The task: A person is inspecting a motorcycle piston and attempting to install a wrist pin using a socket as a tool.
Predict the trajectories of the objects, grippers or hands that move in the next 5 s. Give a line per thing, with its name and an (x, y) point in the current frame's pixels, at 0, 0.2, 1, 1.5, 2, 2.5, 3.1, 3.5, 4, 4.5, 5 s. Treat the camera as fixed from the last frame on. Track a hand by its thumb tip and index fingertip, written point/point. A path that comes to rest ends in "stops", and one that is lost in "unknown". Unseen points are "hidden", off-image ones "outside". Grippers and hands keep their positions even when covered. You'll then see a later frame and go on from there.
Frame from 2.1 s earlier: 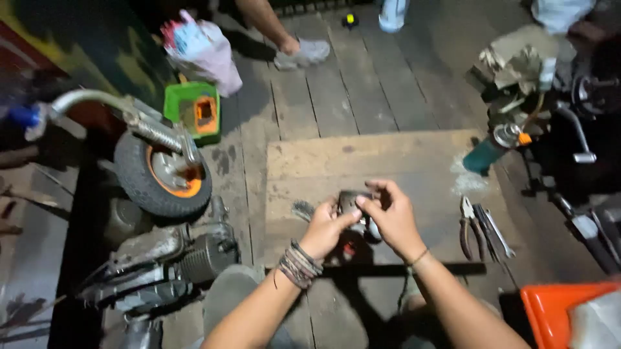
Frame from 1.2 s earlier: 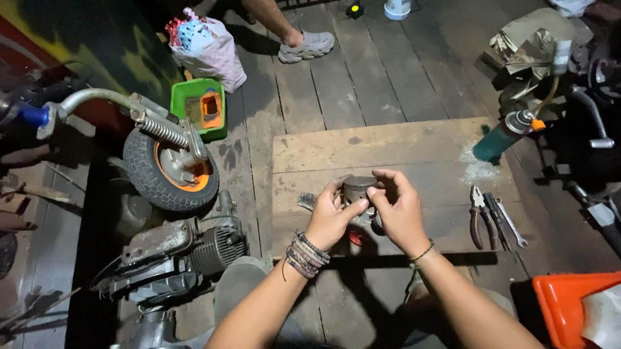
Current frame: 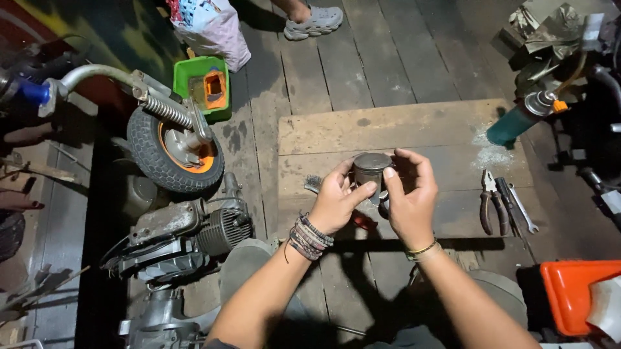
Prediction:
left hand: (375, 185)/(365, 157) (374, 184)/(368, 159) (362, 175)/(371, 159) (378, 191)/(365, 159) (379, 194)/(373, 162) (381, 194)/(371, 161) (378, 183)/(347, 146) (378, 194)/(352, 161) (373, 194)/(354, 160) (373, 192)/(353, 159) (371, 190)/(348, 157)
right hand: (388, 168)/(398, 151) (388, 169)/(399, 153) (392, 169)/(396, 160) (389, 167)/(389, 157) (395, 172)/(390, 160) (397, 173)/(391, 162) (367, 187)/(388, 173) (365, 193)/(384, 175) (366, 193)/(383, 179) (365, 188)/(381, 177) (368, 184)/(383, 174)

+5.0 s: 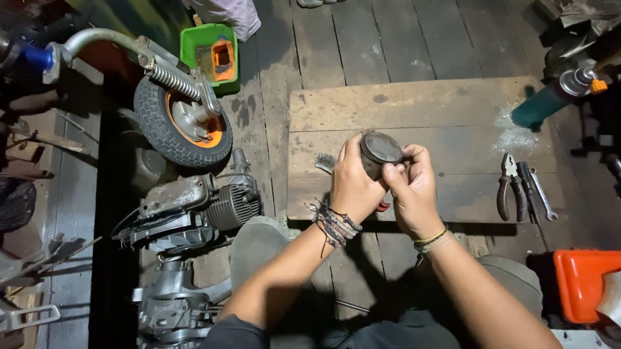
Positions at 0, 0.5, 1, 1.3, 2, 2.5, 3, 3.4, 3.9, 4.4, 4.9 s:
worn metal piston: (379, 155) (381, 150) (375, 156) (366, 158) (372, 158) (388, 155) (362, 168) (368, 172) (371, 165) (367, 158) (373, 159)
left hand: (390, 170)/(367, 134) (382, 159)/(368, 127) (388, 163)/(365, 129) (383, 169)/(362, 131) (380, 175)/(369, 126) (391, 175)/(385, 123) (349, 153)/(359, 146) (361, 169)/(366, 155) (356, 147)/(367, 144) (350, 137)/(359, 135) (363, 144)/(367, 148)
right hand: (386, 164)/(403, 153) (407, 156)/(413, 137) (401, 150)/(402, 147) (395, 153)/(396, 153) (407, 151)/(403, 138) (396, 171)/(408, 129) (391, 179)/(394, 140) (375, 190)/(381, 156) (376, 181)/(381, 156) (398, 153)/(383, 150) (387, 157)/(386, 130)

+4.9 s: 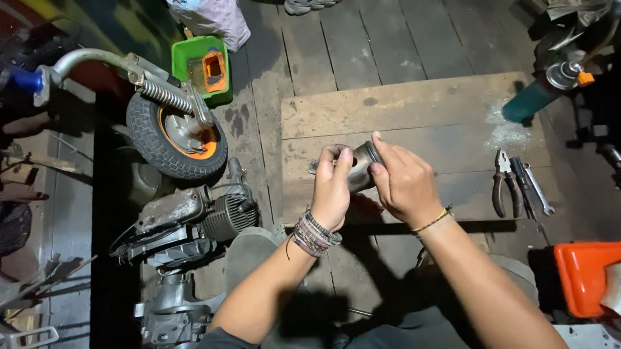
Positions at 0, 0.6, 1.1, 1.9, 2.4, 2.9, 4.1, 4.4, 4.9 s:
left hand: (350, 151)/(354, 155) (336, 149)/(340, 154) (376, 165)/(360, 144) (369, 157)/(366, 154) (365, 157)/(361, 152) (366, 155)/(364, 151) (362, 154)/(357, 147) (360, 153)/(357, 148) (364, 158)/(361, 153)
right hand: (374, 163)/(372, 137) (408, 137)/(378, 137) (381, 163)/(378, 150) (379, 161)/(380, 156) (374, 168)/(375, 150) (375, 167)/(375, 150) (379, 191)/(376, 158) stops

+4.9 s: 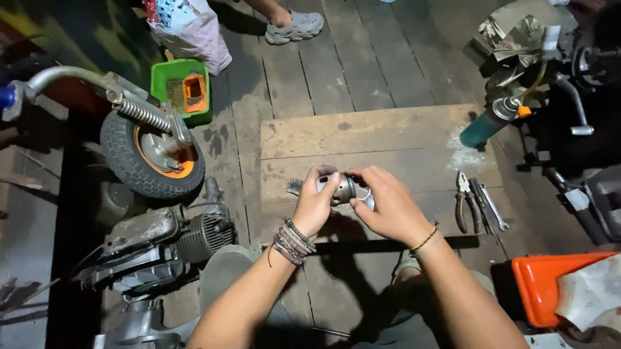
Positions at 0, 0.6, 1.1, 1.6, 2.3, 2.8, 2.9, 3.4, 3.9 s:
worn metal piston: (336, 189) (340, 185) (336, 185) (340, 184) stops
left hand: (338, 175)/(336, 171) (329, 168)/(333, 169) (328, 169)/(329, 167) (348, 188)/(338, 159) (352, 194)/(340, 156) (349, 193)/(338, 153) (349, 193)/(338, 154) (356, 193)/(329, 150) (357, 194)/(331, 153)
right hand: (353, 204)/(350, 175) (352, 202)/(347, 171) (354, 191)/(349, 173) (363, 183)/(357, 172) (361, 181)/(360, 166) (359, 180)/(363, 164) stops

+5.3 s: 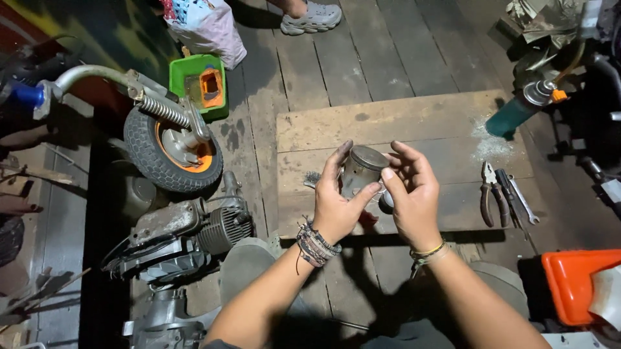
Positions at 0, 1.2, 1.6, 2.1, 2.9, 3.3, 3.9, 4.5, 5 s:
worn metal piston: (363, 172) (364, 176) (366, 177) (368, 177) (366, 176) (364, 172) (369, 186) (370, 193) (372, 193)
left hand: (379, 186)/(347, 143) (382, 191)/(357, 145) (383, 193)/(360, 148) (383, 193)/(358, 147) (384, 193)/(359, 148) (380, 191)/(347, 145) (388, 206)/(366, 151) (385, 211)/(375, 173) (382, 210)/(376, 175)
right hand: (385, 171)/(396, 144) (388, 178)/(391, 142) (392, 181)/(389, 142) (392, 179)/(388, 143) (396, 174)/(398, 134) (401, 168)/(395, 142) (393, 175)/(388, 174) (388, 182)/(390, 189) (390, 183)/(387, 186)

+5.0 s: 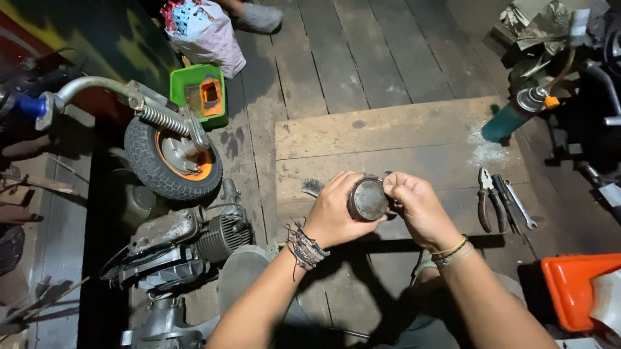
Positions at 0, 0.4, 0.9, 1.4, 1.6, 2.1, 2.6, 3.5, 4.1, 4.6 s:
worn metal piston: (368, 199) (368, 199) (363, 192) (363, 192) (363, 193) (358, 189) (366, 196) (357, 190) (353, 189) (322, 170)
left hand: (377, 215)/(371, 181) (378, 217)/(370, 182) (373, 206)/(362, 177) (359, 203)/(359, 178) (357, 203)/(358, 176) (365, 206)/(357, 174) (378, 210)/(367, 178) (373, 201)/(357, 172) (362, 201)/(355, 173) (345, 168)/(320, 150)
right hand: (386, 189)/(383, 192) (385, 188)/(381, 191) (374, 181)/(375, 173) (357, 199)/(365, 175) (357, 201)/(364, 175) (368, 185)/(368, 170) (381, 183)/(379, 177) (370, 185)/(365, 175) (354, 200)/(362, 177) (431, 142)/(446, 134)

